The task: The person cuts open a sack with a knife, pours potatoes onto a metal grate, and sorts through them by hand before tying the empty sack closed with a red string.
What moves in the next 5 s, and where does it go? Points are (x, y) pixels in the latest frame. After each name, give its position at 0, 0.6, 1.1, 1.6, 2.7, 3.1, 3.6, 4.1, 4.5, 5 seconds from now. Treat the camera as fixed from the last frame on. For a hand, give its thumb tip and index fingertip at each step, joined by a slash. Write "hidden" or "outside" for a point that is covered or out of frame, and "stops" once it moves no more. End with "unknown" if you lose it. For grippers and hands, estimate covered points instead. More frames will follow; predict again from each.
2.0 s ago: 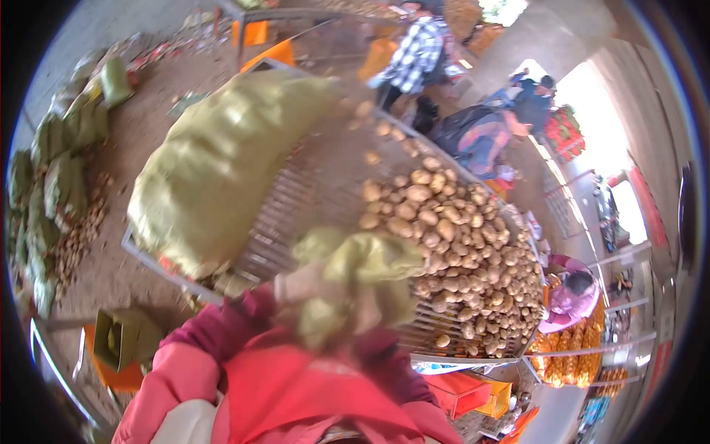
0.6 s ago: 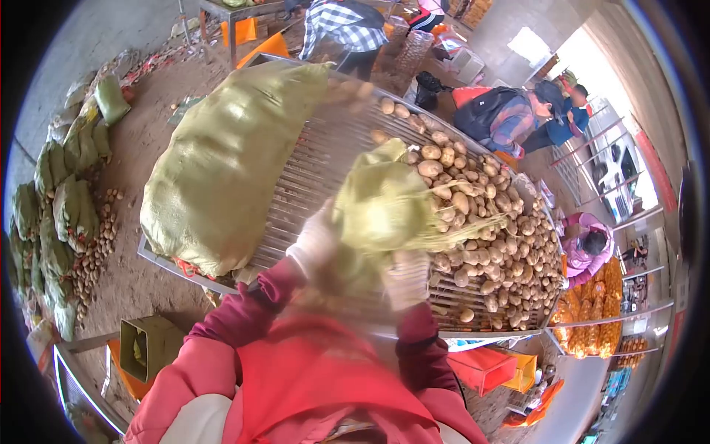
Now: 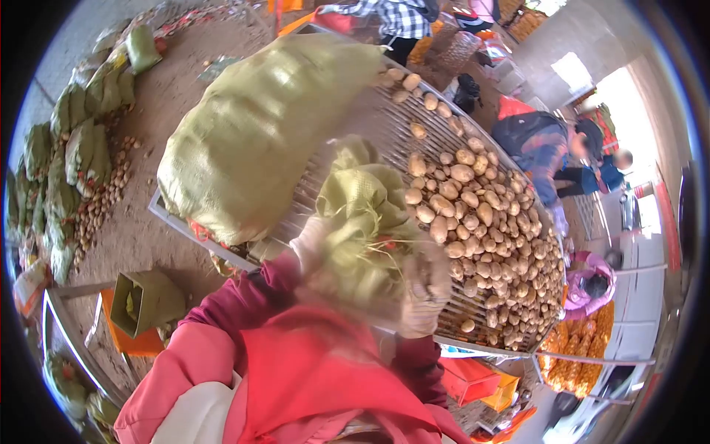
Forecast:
crumpled empty green sack: (361, 222) (346, 265) (292, 292) (199, 320) (222, 271) (222, 234) (228, 239) hidden hidden hidden
open green sack with red drawstring: hidden (218, 252) (218, 252) (218, 252) (218, 252) (212, 249) (210, 236) (225, 231) (233, 234) (234, 235)
left hand: (350, 219)/(360, 214) (330, 278)/(316, 254) (306, 334)/(290, 309) (216, 329)/(199, 319) (221, 297)/(225, 300) (223, 273)/(216, 283) (218, 265)/(219, 264) (222, 263)/(222, 260) (229, 272)/(229, 267) (228, 273)/(229, 268)
right hand: (401, 266)/(417, 243) (389, 267)/(367, 261) (300, 307)/(300, 283) (221, 328)/(220, 306) (224, 273)/(226, 246) (228, 239)/(222, 221) (225, 236)/(228, 234) (234, 227)/(237, 223) (241, 228)/(244, 224) (251, 233)/(252, 227)

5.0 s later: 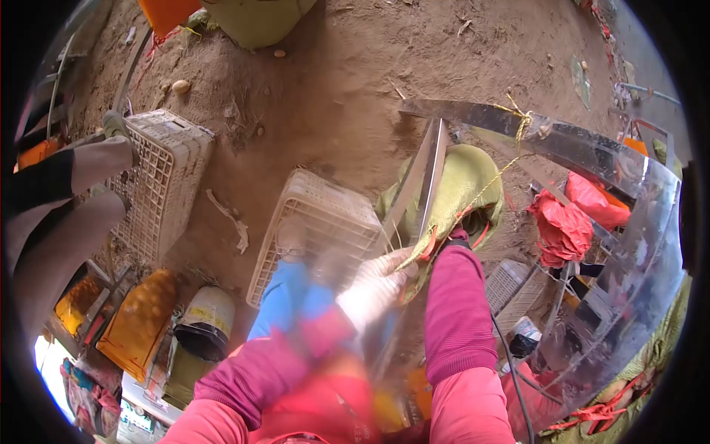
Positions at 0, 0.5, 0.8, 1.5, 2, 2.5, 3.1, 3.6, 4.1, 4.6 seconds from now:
full green potato sack tied with red string: (632, 388) (632, 388) (632, 388) (632, 388) (633, 383) (624, 366) (617, 349) (618, 357) (614, 356) (532, 436)
open green sack with red drawstring: (455, 198) (458, 207) (473, 215) hidden hidden hidden hidden hidden hidden hidden
left hand: (413, 268)/(419, 251) (380, 260)/(379, 234) (368, 259)/(357, 229) unknown
right hand: (442, 207)/(449, 203) (429, 210)/(438, 194) (470, 243)/(468, 237) unknown

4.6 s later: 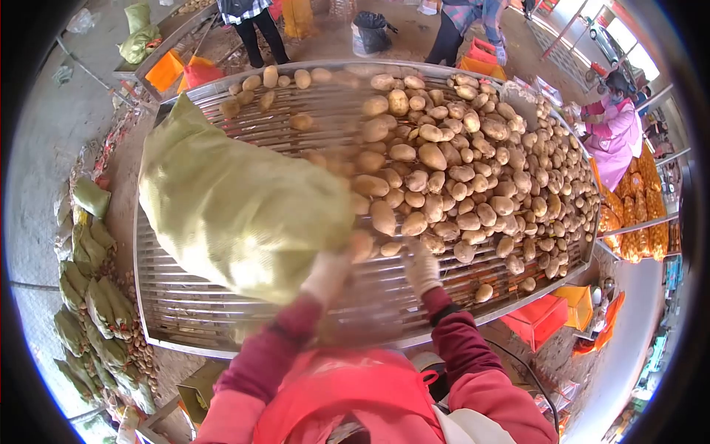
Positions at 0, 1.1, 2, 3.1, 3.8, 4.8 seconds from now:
full green potato sack tied with red string: (244, 211) (255, 204) (258, 206) (265, 209) (268, 205) (257, 211)
handful of potatoes: hidden (411, 247) (415, 242) (443, 365) (549, 368) hidden
left hand: (340, 267)/(352, 251) (299, 212)/(300, 193) (301, 211)/(300, 193) (298, 216)/(300, 197) (295, 215)/(298, 196) (301, 217)/(299, 196)
right hand: (401, 252)/(405, 239) (404, 251)/(415, 242) (421, 238)/(418, 235) (450, 362)/(448, 353) (553, 377)/(549, 370) (417, 271)/(421, 255)

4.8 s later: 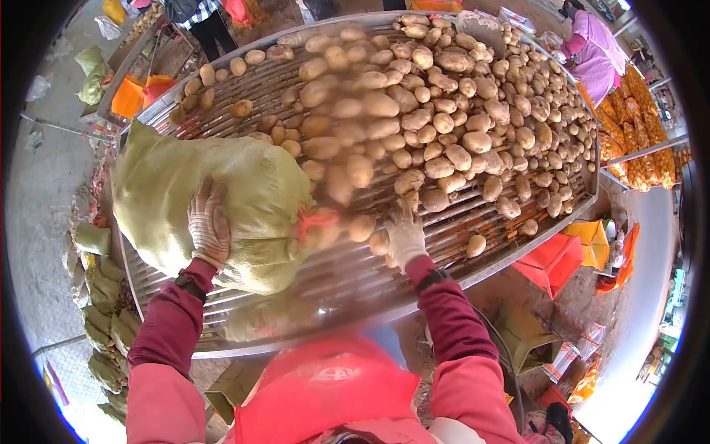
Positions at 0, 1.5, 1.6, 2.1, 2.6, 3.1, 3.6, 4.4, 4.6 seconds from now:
full green potato sack tied with red string: (211, 209) (253, 217) (253, 215) (243, 210) (236, 206) (227, 196) (238, 173) (240, 152) (242, 152)
left hand: (223, 206)/(222, 186) (230, 210)/(228, 185) (230, 210)/(228, 186) (228, 206)/(228, 184) (226, 203)/(226, 183) (230, 180)/(225, 161) (238, 180)/(239, 158) (241, 172)/(236, 158) (244, 171)/(235, 160)
right hand: (387, 234)/(389, 216) (492, 244)/(496, 234) (492, 243)/(496, 233) (492, 240)/(494, 234) (492, 240)/(494, 234) (485, 226)/(489, 214) (459, 140)/(454, 115) (462, 85)/(458, 71) (486, 92)/(483, 82)

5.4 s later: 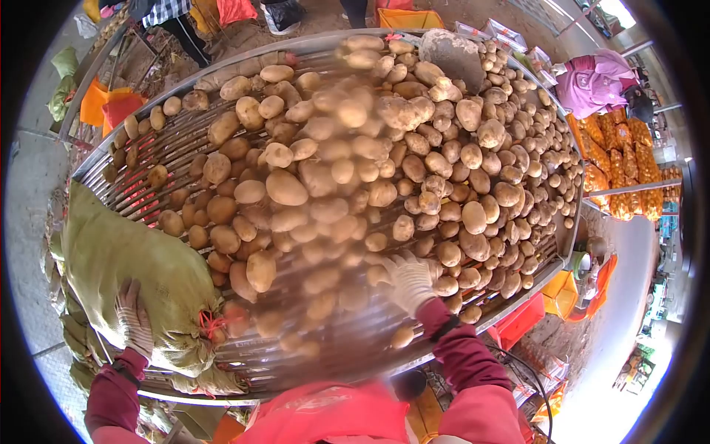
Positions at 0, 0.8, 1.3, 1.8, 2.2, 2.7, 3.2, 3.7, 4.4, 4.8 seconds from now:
full green potato sack tied with red string: (135, 283) (141, 294) (134, 312) (133, 310) (134, 311) (132, 306) (133, 306) (145, 301) (150, 272) (145, 297)
handful of potatoes: hidden hidden hidden hidden hidden hidden (354, 222) (395, 274) (422, 383) (518, 371)
left hand: (139, 302)/(136, 283) (139, 308)/(135, 284) (138, 306)/(134, 288) (138, 305)/(135, 288) (139, 304)/(134, 288) (138, 306)/(134, 287) (138, 305)/(134, 287) (138, 296)/(133, 278) (140, 284)/(131, 270) (137, 289)/(133, 272)
right hand: (384, 271)/(388, 252) (402, 206)/(410, 193) (360, 307)/(364, 289) (328, 246)/(331, 213) (322, 294)/(304, 276) (358, 240)/(360, 214) (363, 236)/(361, 222) (396, 289)/(401, 270) (419, 384)/(425, 376) (526, 378)/(521, 371)

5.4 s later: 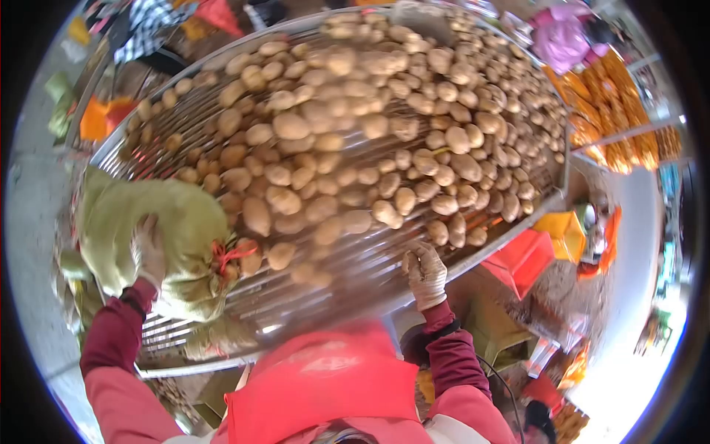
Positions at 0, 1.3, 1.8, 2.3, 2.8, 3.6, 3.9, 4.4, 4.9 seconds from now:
handful of potatoes: (390, 209) (392, 208) (548, 275) hidden hidden hidden hidden hidden hidden
oblong potato: hidden hidden hidden hidden hidden (360, 210) (409, 214) (404, 208) (404, 208)
small potato: hidden hidden hidden (300, 272) (300, 272) (300, 272) (300, 272) (301, 273) (339, 276)
left hand: (155, 230)/(153, 216) (154, 232)/(154, 214) (152, 229)/(152, 213) (155, 231)/(155, 214) (155, 230)/(154, 214) (155, 230)/(154, 215) (155, 230)/(154, 214) (158, 230)/(156, 215) (306, 238)/(300, 213)
right hand: (415, 254)/(413, 244) (402, 199)/(393, 187) (557, 282)/(550, 273) (380, 218)/(386, 194) (354, 209)/(354, 190) (359, 227)/(355, 206) (387, 232)/(380, 214) (310, 277)/(307, 251) (343, 271)/(337, 266)

